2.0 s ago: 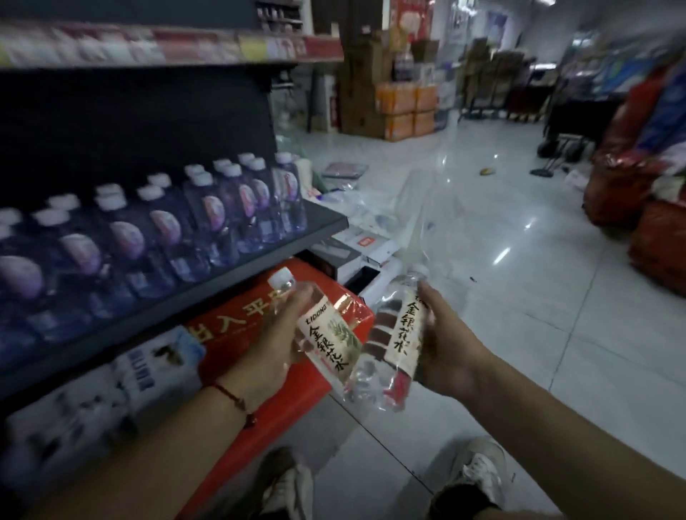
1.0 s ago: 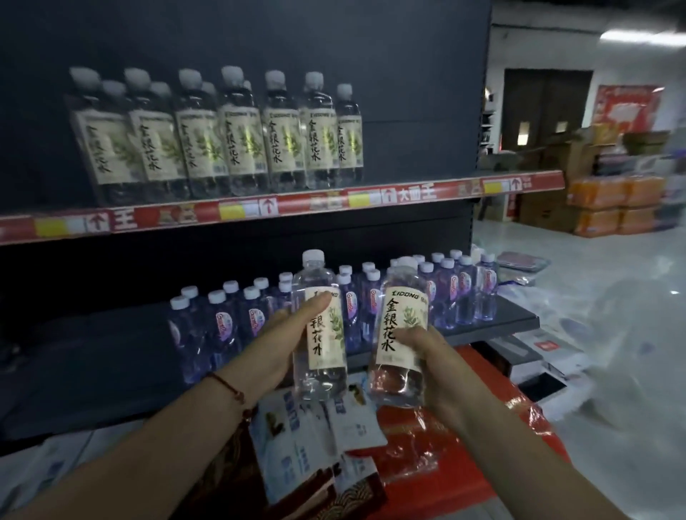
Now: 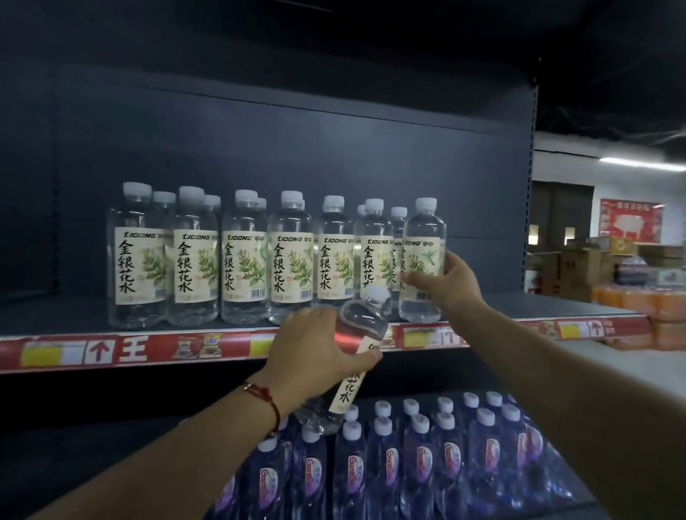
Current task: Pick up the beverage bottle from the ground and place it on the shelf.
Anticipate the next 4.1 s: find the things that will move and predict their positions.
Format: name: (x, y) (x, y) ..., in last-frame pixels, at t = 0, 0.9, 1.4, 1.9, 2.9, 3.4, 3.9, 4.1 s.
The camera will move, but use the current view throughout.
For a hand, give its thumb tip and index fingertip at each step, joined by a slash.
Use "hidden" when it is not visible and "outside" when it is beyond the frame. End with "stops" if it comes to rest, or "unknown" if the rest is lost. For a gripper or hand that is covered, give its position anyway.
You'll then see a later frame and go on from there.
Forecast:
clear honeysuckle water bottle: (345, 359) (346, 361) (385, 360) (447, 357) (456, 260) stops
left hand: (382, 351)/(346, 331) (385, 347)/(360, 331) (418, 330)/(376, 337) (418, 315)/(416, 310) (361, 371)/(363, 347) (364, 371)/(365, 346) (374, 375)/(378, 322) (377, 404)/(374, 338)
right hand: (402, 277)/(422, 261) (391, 316)/(406, 289) (368, 417)/(383, 371) (426, 415)/(434, 383) (438, 298)/(451, 283) (427, 290)/(452, 286) (428, 366)/(439, 308) (429, 409)/(433, 345)

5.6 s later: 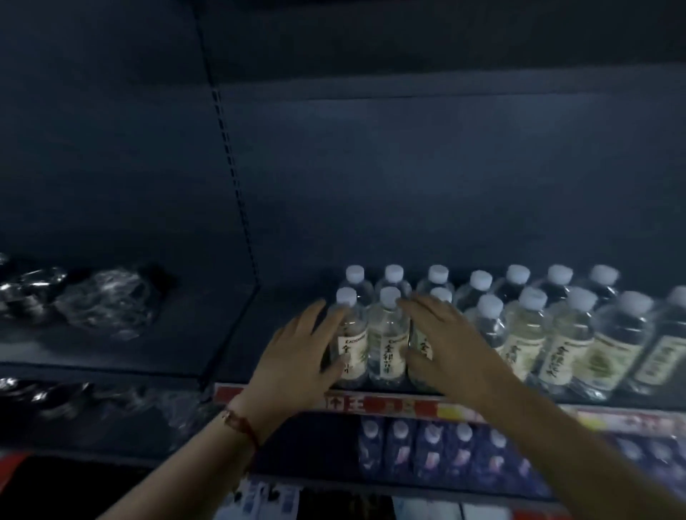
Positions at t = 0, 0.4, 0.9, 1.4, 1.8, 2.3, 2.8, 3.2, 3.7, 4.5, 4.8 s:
clear honeysuckle water bottle: (485, 327) (485, 327) (485, 327) (485, 327) (485, 327) (485, 327) (485, 327) (485, 327) (485, 327) (474, 344) (476, 344)
left hand: (348, 355)/(345, 300) (363, 343)/(354, 283) (361, 340)/(361, 279) (356, 333)/(354, 274) (364, 278)/(358, 277) (358, 279)/(359, 259) (358, 327)/(362, 275) (357, 343)/(362, 283) (435, 344)/(455, 287) (435, 348)/(445, 305) (438, 344)/(448, 300)
right hand: (404, 352)/(396, 301) (395, 309)/(379, 287) (392, 307)/(385, 291) (389, 298)/(388, 291) (378, 282)/(393, 278) (394, 282)/(383, 269) (379, 321)/(362, 281) (392, 331)/(371, 288) (485, 339)/(478, 283) (488, 332)/(471, 281) (483, 303)/(468, 285)

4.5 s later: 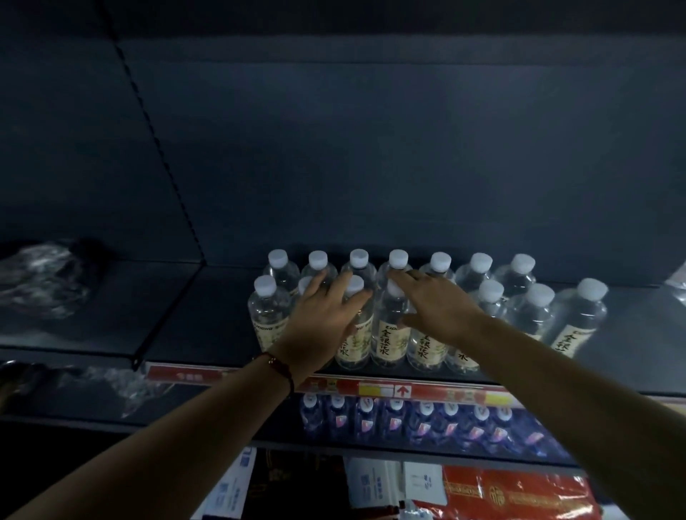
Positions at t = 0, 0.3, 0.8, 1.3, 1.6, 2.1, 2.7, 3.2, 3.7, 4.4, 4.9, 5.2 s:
clear honeysuckle water bottle: (576, 322) (576, 322) (576, 322) (576, 322) (576, 322) (576, 322) (576, 322) (576, 322) (576, 322) (576, 322) (590, 327) (590, 331)
left hand: (349, 333)/(361, 292) (352, 329)/(364, 287) (343, 257)/(357, 231) (354, 258)/(364, 253) (357, 258)/(359, 252) (364, 328)/(378, 282) (435, 330)/(448, 283) (449, 327)/(462, 277) (460, 268)/(451, 242) (493, 298)/(485, 259) (532, 328)/(548, 276) (534, 333)/(550, 280)
right hand: (399, 318)/(388, 269) (393, 291)/(386, 272) (388, 271)/(387, 263) (387, 263)/(389, 263) (389, 264)/(382, 253) (393, 266)/(374, 259) (473, 297)/(461, 277) (490, 303)/(477, 293) (473, 263)/(475, 259) (499, 270)/(486, 256) (582, 296)/(570, 270) (576, 306)/(565, 273)

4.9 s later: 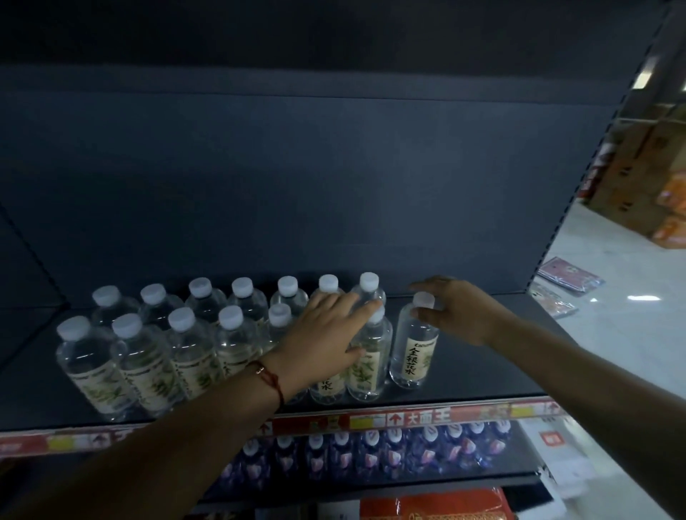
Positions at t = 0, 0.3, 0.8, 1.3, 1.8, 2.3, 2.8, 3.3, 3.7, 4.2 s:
left hand: (366, 347)/(378, 294) (371, 352)/(381, 298) (345, 363)/(352, 299) (329, 359)/(346, 310) (348, 359)/(354, 299) (355, 359)/(373, 317) (386, 337)/(381, 290) (385, 352)/(380, 293) (387, 350)/(382, 291) (383, 354)/(378, 296)
right hand: (411, 311)/(407, 286) (411, 320)/(405, 288) (371, 330)/(364, 289) (372, 324)/(361, 309) (362, 290)/(357, 275) (359, 292)/(356, 284) (386, 302)/(381, 285) (416, 314)/(417, 309) (413, 323)/(418, 320) (411, 326)/(407, 317)

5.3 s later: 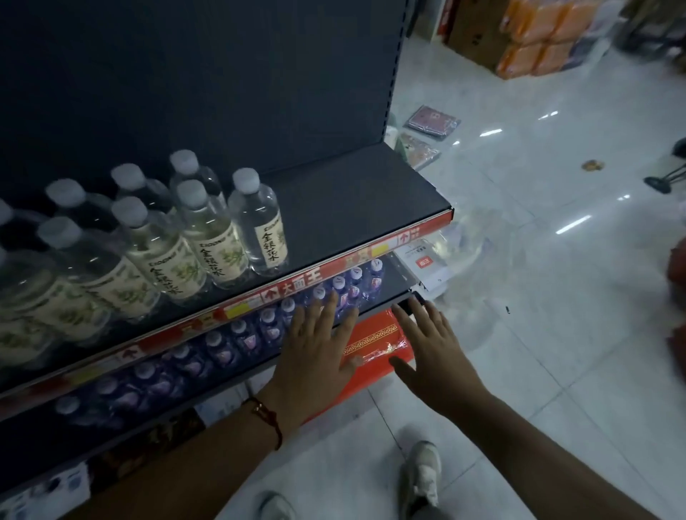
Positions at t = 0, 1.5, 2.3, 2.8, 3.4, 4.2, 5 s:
left hand: (359, 358)/(346, 314) (352, 297)/(357, 271) (367, 309)/(366, 286) (354, 320)/(345, 296) (358, 330)/(344, 301) (361, 320)/(355, 304) (362, 320)/(358, 302)
right hand: (386, 355)/(395, 298) (369, 299)/(373, 286) (375, 297)/(381, 272) (344, 262)/(346, 259) (345, 260)/(338, 250) (333, 267)/(325, 261) (330, 262)/(334, 254)

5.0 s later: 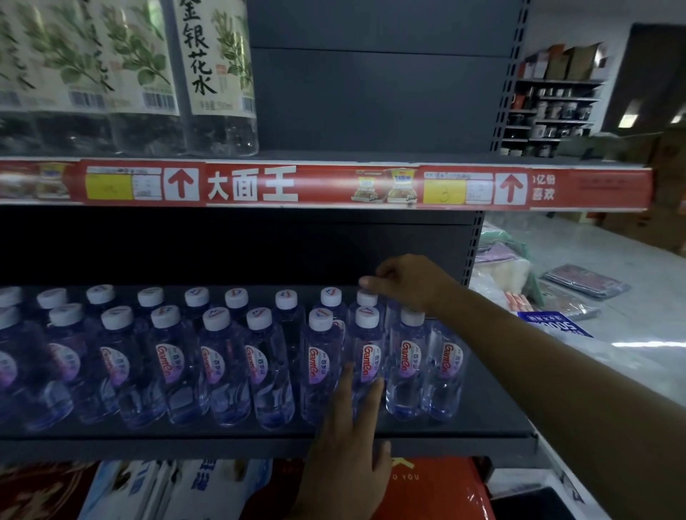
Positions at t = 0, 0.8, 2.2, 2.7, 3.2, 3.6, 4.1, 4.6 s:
purple Ganten water bottle: (267, 369) (267, 369) (267, 369) (266, 363) (273, 364) (275, 366) (282, 365) (281, 370)
left hand: (398, 439)/(392, 373) (398, 444)/(387, 373) (324, 404)/(348, 355) (284, 414)/(265, 369) (274, 397)/(245, 361) (278, 393)/(249, 366) (285, 394)/(259, 365) (229, 409)/(210, 378)
right hand: (361, 282)/(379, 287) (394, 298)/(398, 295) (360, 328)/(349, 309) (304, 304)/(308, 286) (288, 301)/(285, 293) (279, 301)/(283, 296) (285, 297)/(281, 289) (247, 287)/(254, 278)

